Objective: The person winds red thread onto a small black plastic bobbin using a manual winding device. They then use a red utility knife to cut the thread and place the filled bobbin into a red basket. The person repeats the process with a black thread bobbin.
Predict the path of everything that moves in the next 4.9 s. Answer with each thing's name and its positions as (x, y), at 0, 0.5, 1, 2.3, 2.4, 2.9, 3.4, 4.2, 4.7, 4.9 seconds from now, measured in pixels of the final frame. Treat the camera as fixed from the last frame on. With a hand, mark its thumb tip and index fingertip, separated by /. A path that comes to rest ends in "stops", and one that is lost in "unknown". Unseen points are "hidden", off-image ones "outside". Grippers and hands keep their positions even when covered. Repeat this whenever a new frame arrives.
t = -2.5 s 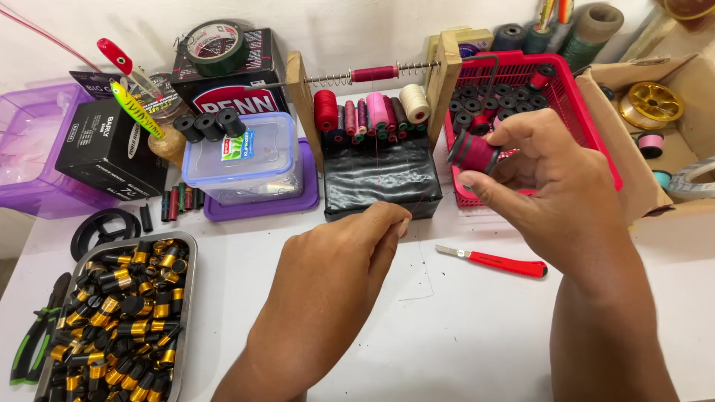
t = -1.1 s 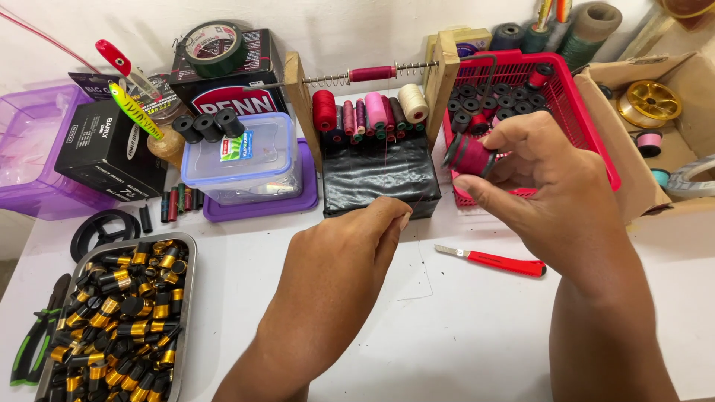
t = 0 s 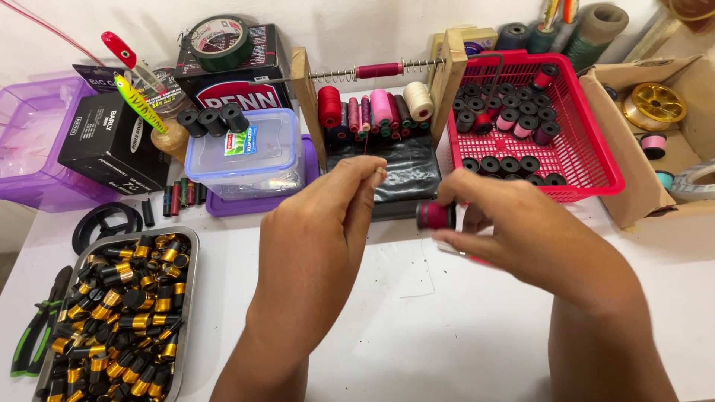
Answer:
small black bobbin with dark red thread: (436, 216) (480, 145) (482, 163) (474, 154) (474, 158) (440, 275) (455, 166) (460, 164) (467, 153) (469, 152)
left hand: (374, 182)/(380, 168) (393, 227)/(395, 231) (386, 215)/(391, 224) (394, 215)/(393, 221) (392, 213)/(394, 218) (379, 179)/(381, 179) (391, 222)/(391, 228) (387, 215)/(393, 213) (397, 222)/(398, 224) (395, 219)/(394, 226)
right hand: (435, 243)/(447, 216) (469, 173)/(504, 141) (489, 185)/(505, 153) (472, 186)/(503, 145) (471, 194)/(503, 151) (456, 304)/(452, 266) (449, 198)/(472, 161) (455, 193)/(474, 160) (459, 184)/(491, 150) (463, 183)/(495, 146)

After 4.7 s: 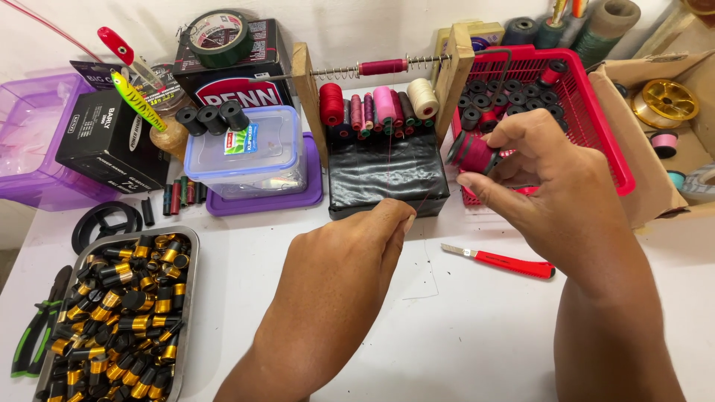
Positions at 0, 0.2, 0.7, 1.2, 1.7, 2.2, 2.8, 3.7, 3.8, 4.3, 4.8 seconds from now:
small black bobbin with dark red thread: (474, 154) (476, 153) (479, 155) (452, 262) (461, 161) (466, 164) (438, 253) (471, 161) (469, 169) (442, 212) (473, 153)
left hand: (401, 226)/(401, 227) (399, 223)/(398, 229) (402, 215)/(397, 224) (391, 185)/(390, 187) (398, 223)/(396, 231) (401, 208)/(395, 216) (387, 173)/(388, 177) (401, 216)/(403, 222) (405, 211)/(400, 221) (379, 190)/(383, 191) (401, 220)/(400, 226)
right hand: (465, 186)/(499, 151) (470, 185)/(503, 147) (481, 177)/(505, 148) (467, 280)/(459, 247) (456, 193)/(477, 155) (466, 192)/(491, 156) (451, 275)/(449, 250) (469, 192)/(495, 152) (469, 199)/(495, 161) (444, 241)/(454, 214) (469, 183)/(502, 146)

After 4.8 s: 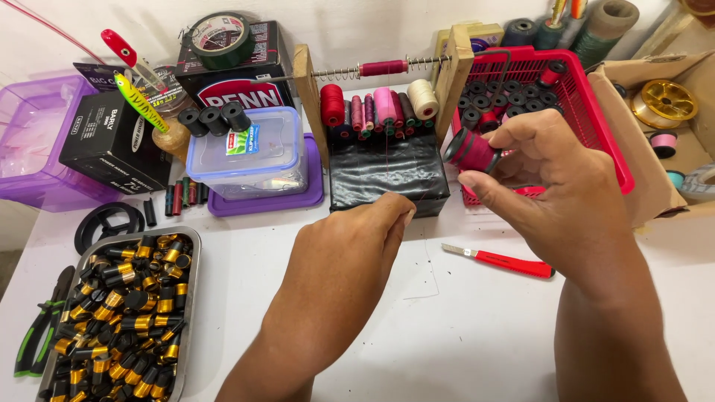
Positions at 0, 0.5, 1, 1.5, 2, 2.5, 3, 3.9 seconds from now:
small black bobbin with dark red thread: (473, 152) (468, 178) (439, 210) (464, 161) (470, 156) (485, 138) (468, 164) (459, 155)
left hand: (401, 219)/(400, 224) (393, 205)/(393, 215) (386, 199)/(389, 198) (399, 214)/(404, 215) (407, 212)/(414, 209) (433, 188)/(427, 198) (447, 178)/(445, 136) (434, 169)/(444, 161)
right hand: (469, 182)/(501, 145) (475, 209)/(493, 166) (441, 241)/(451, 212) (457, 193)/(485, 157) (462, 187)/(485, 152) (488, 150)/(510, 135) (484, 155)/(481, 153) (461, 176)/(454, 135)

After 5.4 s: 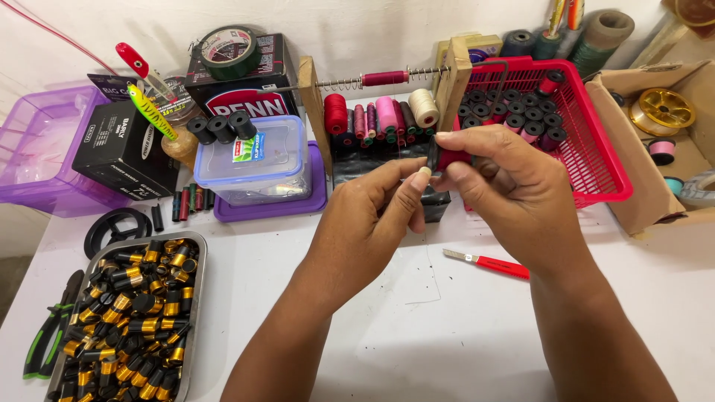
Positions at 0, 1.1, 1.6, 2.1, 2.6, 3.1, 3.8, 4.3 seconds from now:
small black bobbin with dark red thread: (450, 156) (461, 151) (460, 150) (464, 144) (479, 134) (474, 136) (469, 137) (467, 140)
left hand: (423, 179)/(439, 173) (428, 192)/(444, 180) (434, 204)/(454, 182) (433, 208)/(448, 208) (446, 236)/(436, 244) (444, 227)/(438, 229) (432, 223)/(426, 198) (427, 222)/(424, 231)
right hand: (453, 170)/(443, 139) (452, 169)/(451, 132) (466, 146)/(450, 131) (450, 170)/(456, 121) (461, 153)/(470, 116) (478, 136)/(467, 116) (462, 151)/(457, 113) (461, 155)/(460, 115)

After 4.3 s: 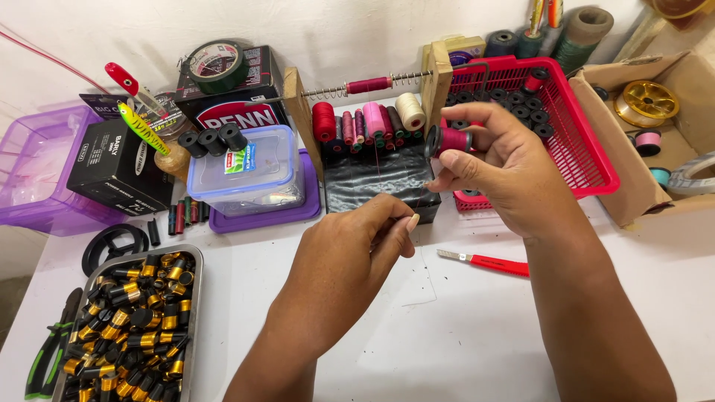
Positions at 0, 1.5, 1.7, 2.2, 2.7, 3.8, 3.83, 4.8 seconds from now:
small black bobbin with dark red thread: (449, 142) (455, 138) (451, 143) (456, 134) (475, 124) (456, 148) (457, 148) (440, 192)
left hand: (412, 225)/(410, 234) (406, 216)/(407, 227) (407, 217)/(408, 227) (371, 200)/(368, 212) (371, 215)/(363, 236) (429, 194)/(435, 197) (428, 193)/(434, 197) (372, 198)/(374, 200)
right hand: (443, 157)/(441, 118) (445, 155)/(444, 126) (447, 150)/(442, 115) (469, 128)/(446, 114) (471, 131)/(465, 107) (450, 159)/(439, 131) (453, 160)/(440, 129) (439, 213)/(436, 194)

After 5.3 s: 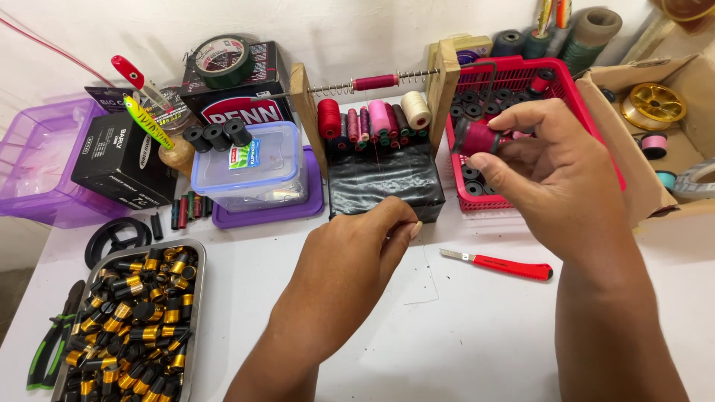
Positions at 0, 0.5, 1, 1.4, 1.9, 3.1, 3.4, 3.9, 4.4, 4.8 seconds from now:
small black bobbin with dark red thread: (477, 138) (456, 208) (460, 168) (481, 141) (440, 266) (440, 279) (456, 178) (479, 152) (434, 255) (466, 157)
left hand: (409, 227)/(407, 235) (402, 200)/(399, 207) (388, 224)/(391, 226) (405, 227)/(403, 231) (378, 174)/(379, 177) (372, 180)/(371, 188) (379, 223)/(387, 219) (398, 226)/(397, 233) (373, 188)/(378, 190) (396, 233)/(396, 237)
right hand: (476, 160)/(497, 133) (474, 231)/(468, 187) (455, 195)/(459, 168) (481, 166)/(507, 135) (455, 285)/(449, 266) (457, 299)/(452, 276) (452, 203)/(455, 178) (482, 181)/(505, 144) (450, 276)/(453, 258) (464, 184)/(478, 154)

